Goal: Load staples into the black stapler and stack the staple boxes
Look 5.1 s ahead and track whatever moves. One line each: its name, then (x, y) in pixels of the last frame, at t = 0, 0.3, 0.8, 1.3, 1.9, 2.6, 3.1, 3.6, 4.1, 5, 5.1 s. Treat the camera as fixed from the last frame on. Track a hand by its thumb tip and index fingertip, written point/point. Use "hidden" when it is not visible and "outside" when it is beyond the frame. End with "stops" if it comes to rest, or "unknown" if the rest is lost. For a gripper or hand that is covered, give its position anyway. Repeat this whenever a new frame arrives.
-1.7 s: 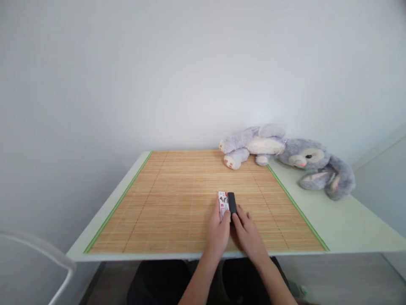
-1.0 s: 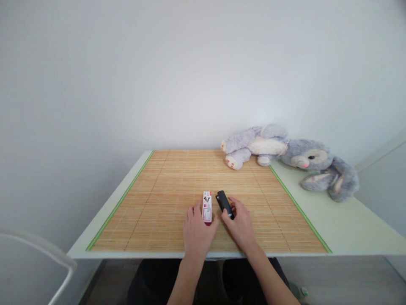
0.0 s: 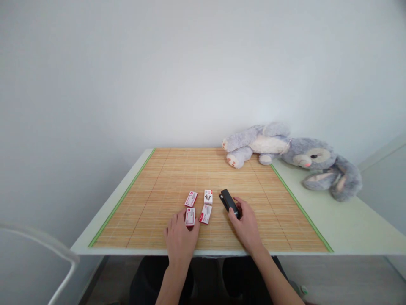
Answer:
black stapler: (230, 203) (229, 203) (230, 203) (230, 203) (216, 208) (215, 207) (225, 207) stops
red and white staple box: (206, 213) (206, 213) (206, 213) (207, 213) (218, 226) stops
red and white staple box: (190, 216) (187, 214) (177, 222) stops
left hand: (194, 218)/(187, 212) (191, 217)/(186, 209) (200, 228)/(197, 214) (207, 221)/(206, 211) (214, 225)/(212, 212) (207, 227)/(210, 212) (204, 226)/(210, 212) (212, 237)/(213, 224) (210, 236)/(211, 221) (206, 234)/(203, 210) (206, 229)/(204, 209)
right hand: (232, 209)/(234, 199) (233, 209)/(235, 199) (231, 209)/(235, 199) (231, 209)/(234, 202) (222, 211)/(218, 204) (225, 200)/(222, 193) (253, 207)/(251, 200) (244, 222)/(239, 223) (234, 228)/(233, 226) (222, 220)/(218, 208) (217, 217)/(213, 210)

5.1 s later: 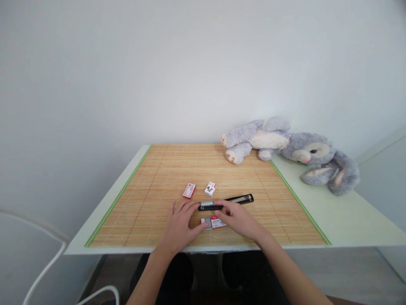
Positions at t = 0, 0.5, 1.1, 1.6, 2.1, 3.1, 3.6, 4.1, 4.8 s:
black stapler: (225, 202) (225, 202) (225, 202) (225, 202) (225, 202) (225, 202) (225, 202) (225, 203) (212, 200)
red and white staple box: (215, 222) (215, 222) (208, 224) (207, 223) (208, 223) (218, 223) (214, 223) stops
left hand: (206, 225)/(203, 206) (205, 226)/(205, 206) (205, 233)/(206, 219) (202, 231)/(205, 220) (203, 231)/(205, 221) (202, 230)/(206, 221) (202, 229)/(207, 220) (202, 223)/(207, 208) (202, 220)/(208, 208)
right hand: (216, 213)/(213, 206) (209, 207)/(208, 203) (212, 218)/(211, 220) (213, 224)/(210, 227) (212, 223)/(212, 224) (229, 229)/(228, 224) (221, 231)/(221, 228) (249, 208)/(249, 192) (207, 202)/(208, 195)

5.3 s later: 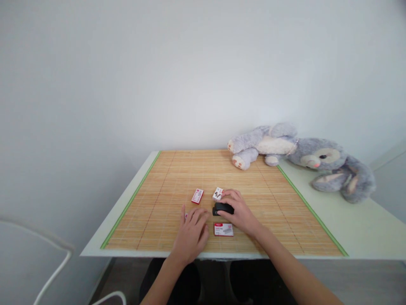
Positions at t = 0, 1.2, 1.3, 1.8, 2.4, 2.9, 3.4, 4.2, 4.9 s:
black stapler: (223, 208) (245, 209) stops
white staple box with black picture: (218, 194) (218, 194) (218, 194) (218, 194) (218, 194) (218, 194) (218, 194) (183, 196) (174, 201)
red and white staple box: (223, 229) (224, 229) (224, 229) (200, 213) (204, 210) (180, 212) (169, 215) stops
red and white staple box: (197, 196) (197, 196) (197, 196) (197, 196) (200, 194) (177, 199) (168, 200) (168, 198) (166, 201)
red and white staple box: (187, 217) (193, 210) (193, 211) (194, 207) hidden hidden hidden (156, 220) (158, 215)
left hand: (206, 227)/(214, 216) (220, 228)/(217, 212) (229, 235)/(224, 225) (205, 210)/(197, 201) (207, 208)/(203, 199) (183, 210)/(178, 204) (176, 209)/(173, 198) (183, 204)/(188, 197) (161, 207)/(161, 202)
right hand: (219, 212)/(219, 205) (244, 212)/(244, 205) (244, 212)/(244, 206) (244, 212)/(244, 204) (244, 213)/(244, 205) (245, 212)/(244, 205) (245, 212)/(244, 203) (245, 212)/(243, 203) (246, 209)/(246, 202)

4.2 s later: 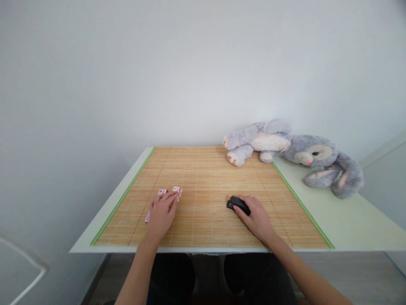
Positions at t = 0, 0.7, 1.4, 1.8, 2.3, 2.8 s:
black stapler: (239, 204) (238, 202) (185, 208) (173, 207) stops
white staple box with black picture: (177, 192) (168, 197) stops
red and white staple box: (148, 216) (151, 211) (154, 208) stops
left hand: (177, 200)/(182, 193) (155, 203)/(154, 198) (154, 206)/(156, 199) stops
right hand: (237, 208)/(236, 199) (238, 205)/(239, 198) (184, 226)/(186, 211) (171, 226)/(176, 208) stops

